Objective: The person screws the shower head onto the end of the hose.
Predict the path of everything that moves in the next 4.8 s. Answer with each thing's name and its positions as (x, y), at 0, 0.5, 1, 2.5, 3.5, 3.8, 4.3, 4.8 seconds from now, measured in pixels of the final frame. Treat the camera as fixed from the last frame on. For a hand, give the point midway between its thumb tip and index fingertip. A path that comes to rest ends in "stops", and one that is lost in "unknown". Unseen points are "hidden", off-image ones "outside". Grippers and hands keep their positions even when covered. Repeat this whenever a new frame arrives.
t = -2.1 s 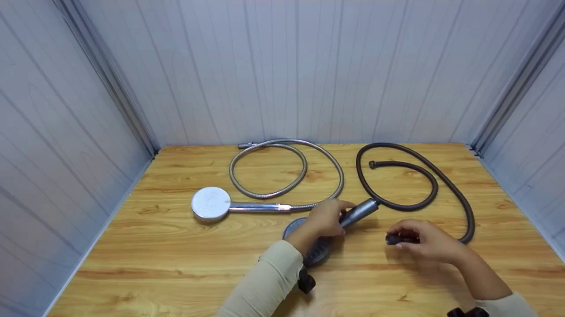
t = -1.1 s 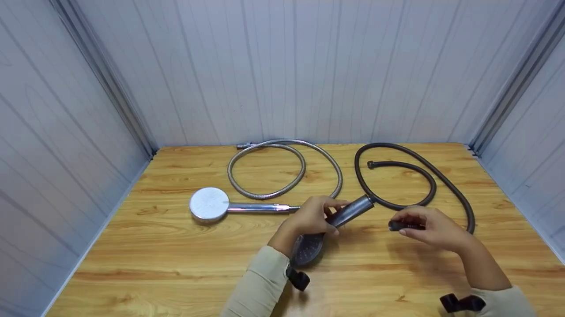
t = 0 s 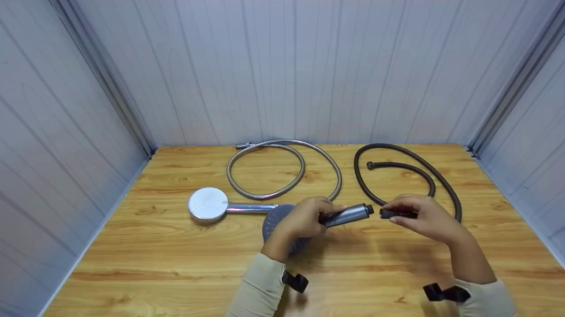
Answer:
right hand: (384, 212) (379, 213) (377, 214) (374, 217) (374, 221) stops

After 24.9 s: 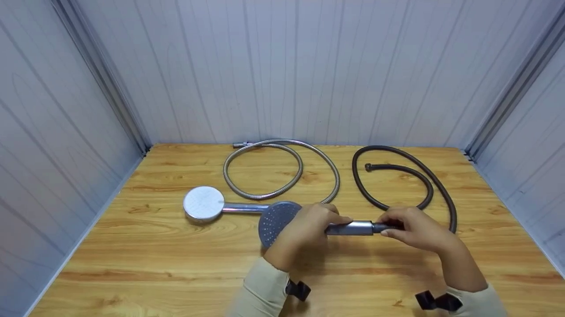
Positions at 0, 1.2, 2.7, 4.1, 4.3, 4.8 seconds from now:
dark grey shower head: (337, 229) (348, 231) (369, 232) (379, 225) stops
left hand: (338, 226) (346, 229) (365, 229) (375, 221) stops
right hand: (375, 229) (388, 228) (408, 231) (416, 225) stops

